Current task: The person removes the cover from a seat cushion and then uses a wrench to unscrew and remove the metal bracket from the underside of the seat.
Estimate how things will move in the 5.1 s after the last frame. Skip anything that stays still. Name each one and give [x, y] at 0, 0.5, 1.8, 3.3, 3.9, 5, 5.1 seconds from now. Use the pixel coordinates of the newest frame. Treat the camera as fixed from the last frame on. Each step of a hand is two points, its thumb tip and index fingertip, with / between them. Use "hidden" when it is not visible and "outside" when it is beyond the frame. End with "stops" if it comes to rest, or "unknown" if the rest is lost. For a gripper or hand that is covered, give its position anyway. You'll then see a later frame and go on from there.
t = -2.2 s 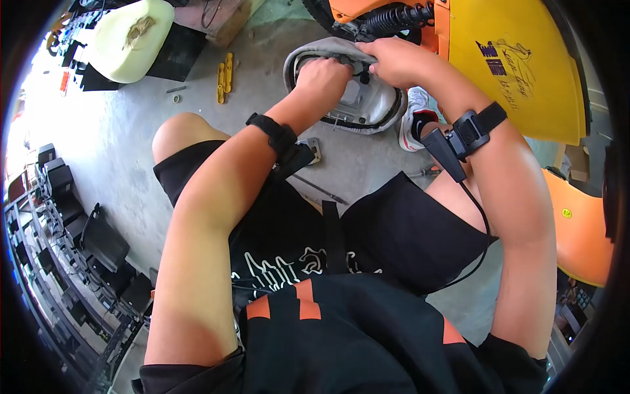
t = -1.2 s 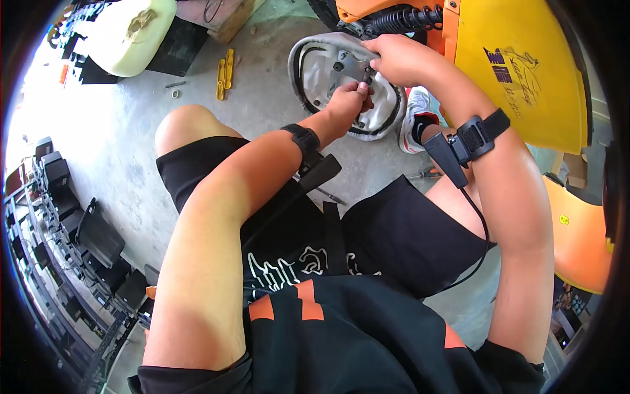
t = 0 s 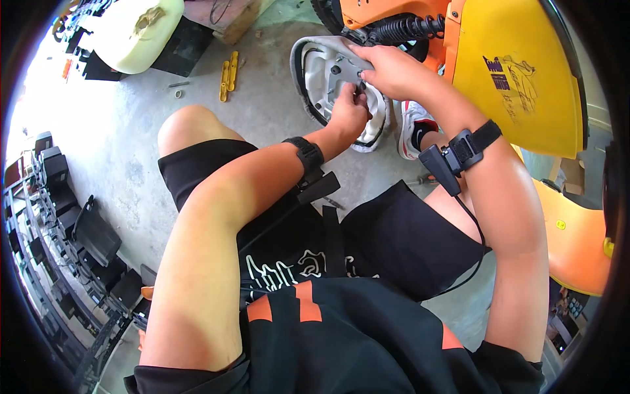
black wrench: [357, 95] [355, 93] hidden [369, 114] [364, 109] [362, 105] [360, 99]
left hand: [365, 95]/[365, 96] [356, 97]/[357, 94] [347, 81]/[339, 82] [370, 94]/[374, 100] [364, 93]/[366, 93] [363, 113]/[367, 112] [360, 104]/[361, 107]
right hand: [368, 73]/[358, 48] [370, 70]/[356, 50] [373, 69]/[353, 48] [359, 71]/[355, 51] [351, 70]/[342, 48] [362, 59]/[350, 43] [363, 61]/[351, 45]

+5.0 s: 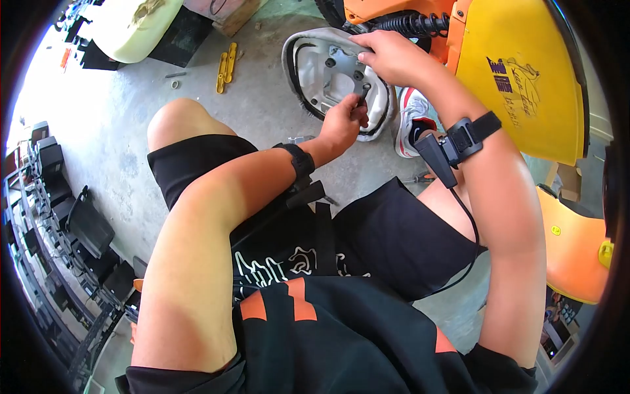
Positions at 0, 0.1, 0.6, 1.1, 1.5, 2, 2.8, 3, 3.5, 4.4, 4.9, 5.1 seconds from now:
black wrench: [360, 100] [359, 94] [348, 61] [339, 58] [337, 58] [340, 67] [364, 98] [367, 99] [365, 93] [371, 88] [376, 92] [377, 89]
left hand: [361, 109]/[365, 108] [359, 100]/[360, 102] [338, 77]/[336, 75] [323, 71]/[323, 74] [330, 68]/[318, 73] [340, 71]/[327, 75] [364, 81]/[372, 95] [373, 90]/[376, 102] [372, 91]/[370, 103] [370, 77]/[373, 84] [375, 83]/[375, 88] [372, 79]/[372, 81]
right hand: [363, 54]/[352, 38] [364, 56]/[352, 40] [362, 56]/[346, 40] [355, 53]/[335, 40] [353, 53]/[335, 36] [365, 56]/[350, 39] [365, 57]/[358, 43] [371, 59]/[363, 46] [365, 60]/[356, 44] [349, 50]/[341, 36] [359, 60]/[350, 39] [364, 63]/[351, 43]

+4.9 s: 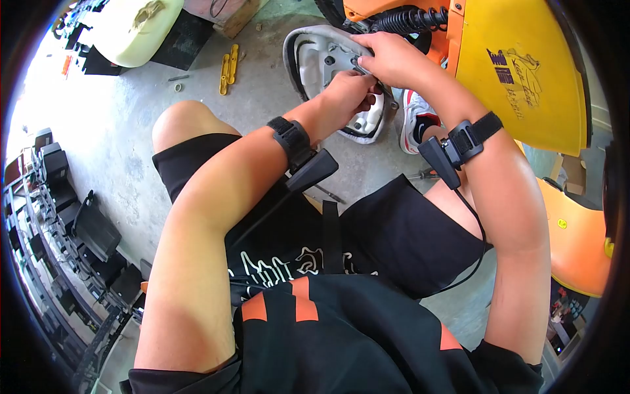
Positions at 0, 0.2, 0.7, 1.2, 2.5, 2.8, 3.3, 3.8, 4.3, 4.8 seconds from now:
black wrench: [379, 89] [380, 86] [365, 91] [351, 85] [351, 93] [360, 83] [350, 65] [348, 66] [360, 83] [356, 75]
left hand: [378, 79]/[378, 84] [375, 75]/[375, 78] [379, 96]/[373, 91] [363, 66]/[358, 83] [360, 81]/[363, 95] [361, 88]/[352, 89] [340, 72]/[344, 70] [353, 67]/[346, 79] [361, 78]/[368, 92] [353, 81]/[350, 81]
right hand: [361, 57]/[351, 36] [366, 60]/[353, 40] [368, 56]/[353, 37] [372, 57]/[359, 37] [373, 61]/[356, 42] [373, 62]/[356, 43] [376, 59]/[358, 39] [380, 60]/[364, 43] [374, 56]/[355, 37] [370, 54]/[352, 36]

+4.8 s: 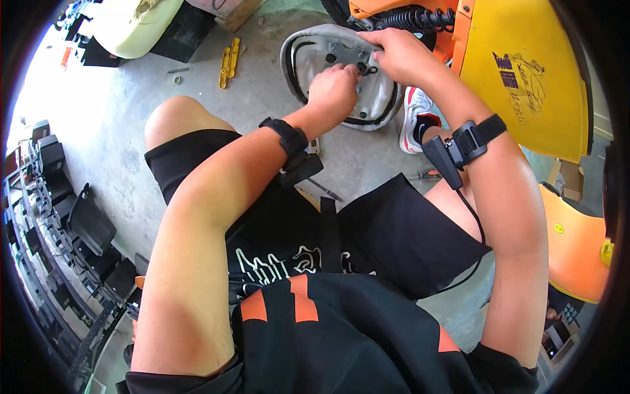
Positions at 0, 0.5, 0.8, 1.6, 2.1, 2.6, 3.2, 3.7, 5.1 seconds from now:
gray scooter seat with white base: [342, 79] [349, 80] [351, 79] [342, 77] [346, 81] [338, 78] [327, 77] [331, 74] [389, 124]
black wrench: [359, 72] [352, 59] [350, 61] [362, 84] [364, 101] [362, 96] [361, 96] [355, 85] hidden
left hand: [356, 77]/[353, 77] [335, 70]/[347, 63] [341, 70]/[344, 70] [363, 74]/[371, 83] [367, 78]/[373, 89] [367, 79]/[367, 79] [358, 74]/[360, 75] [361, 78]/[359, 78] [380, 135]/[374, 131]
right hand: [375, 51]/[358, 33] [379, 55]/[361, 35] [381, 54]/[362, 35] [368, 54]/[358, 36] [369, 56]/[367, 38] [359, 53]/[354, 35] [349, 51]/[341, 33] [354, 54]/[348, 39] [387, 25]/[384, 20]

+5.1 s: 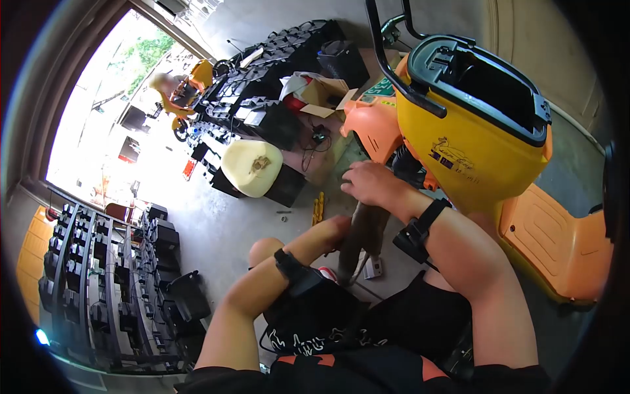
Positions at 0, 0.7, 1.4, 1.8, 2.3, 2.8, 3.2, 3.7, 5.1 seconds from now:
gray scooter seat with white base: [366, 229] [368, 201] [309, 150] [312, 150] [318, 141] [325, 112] [346, 127] [342, 130] [370, 132]
black wrench: hidden hidden [317, 151] [302, 132] [310, 128] [320, 104] [316, 110] [310, 117] [352, 99]
left hand: [362, 235]/[365, 235] [376, 192]/[388, 200] [311, 134]/[310, 135] [294, 123]/[298, 121] [317, 133]/[323, 132] [325, 114]/[333, 115] [299, 105]/[294, 120] [301, 124]/[301, 129] [343, 104]/[350, 116]
right hand: [347, 182]/[352, 178] [355, 172]/[376, 157] [340, 188]/[348, 137] [342, 161]/[349, 156] [353, 136]/[358, 132] [364, 105]/[369, 116] [380, 121]/[386, 121] [386, 123]/[394, 131] [414, 146]/[422, 149]

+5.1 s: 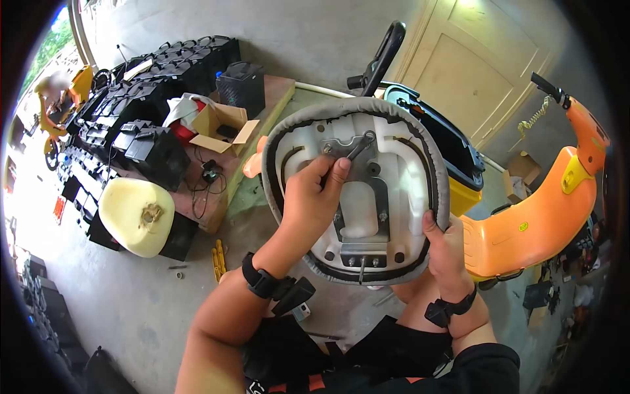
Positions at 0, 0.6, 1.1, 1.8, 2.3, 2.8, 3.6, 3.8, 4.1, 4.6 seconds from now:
gray scooter seat with white base: [357, 192] [361, 181] [388, 187] [357, 196] [356, 206] [359, 200] [374, 195] [373, 192] [373, 193] [363, 194]
black wrench: [351, 156] [349, 158] [367, 174] [361, 187] [352, 195] [372, 199] [328, 173] [332, 173] [329, 176] [354, 189]
left hand: [346, 162]/[338, 173] [346, 169]/[339, 174] [371, 179]/[372, 202] [346, 180]/[378, 203] [346, 195]/[369, 210] [379, 212]/[392, 224] [325, 179]/[315, 202] [328, 179]/[314, 204] [327, 179]/[315, 206] [349, 188]/[369, 219]
right hand: [427, 213]/[417, 210] [436, 199]/[428, 204] [444, 213]/[438, 213] [399, 220]/[397, 207] [394, 216]/[390, 206] [400, 217]/[396, 212] [419, 206]/[415, 203] [421, 207]/[417, 202] [421, 210]/[417, 205] [410, 214]/[406, 208]

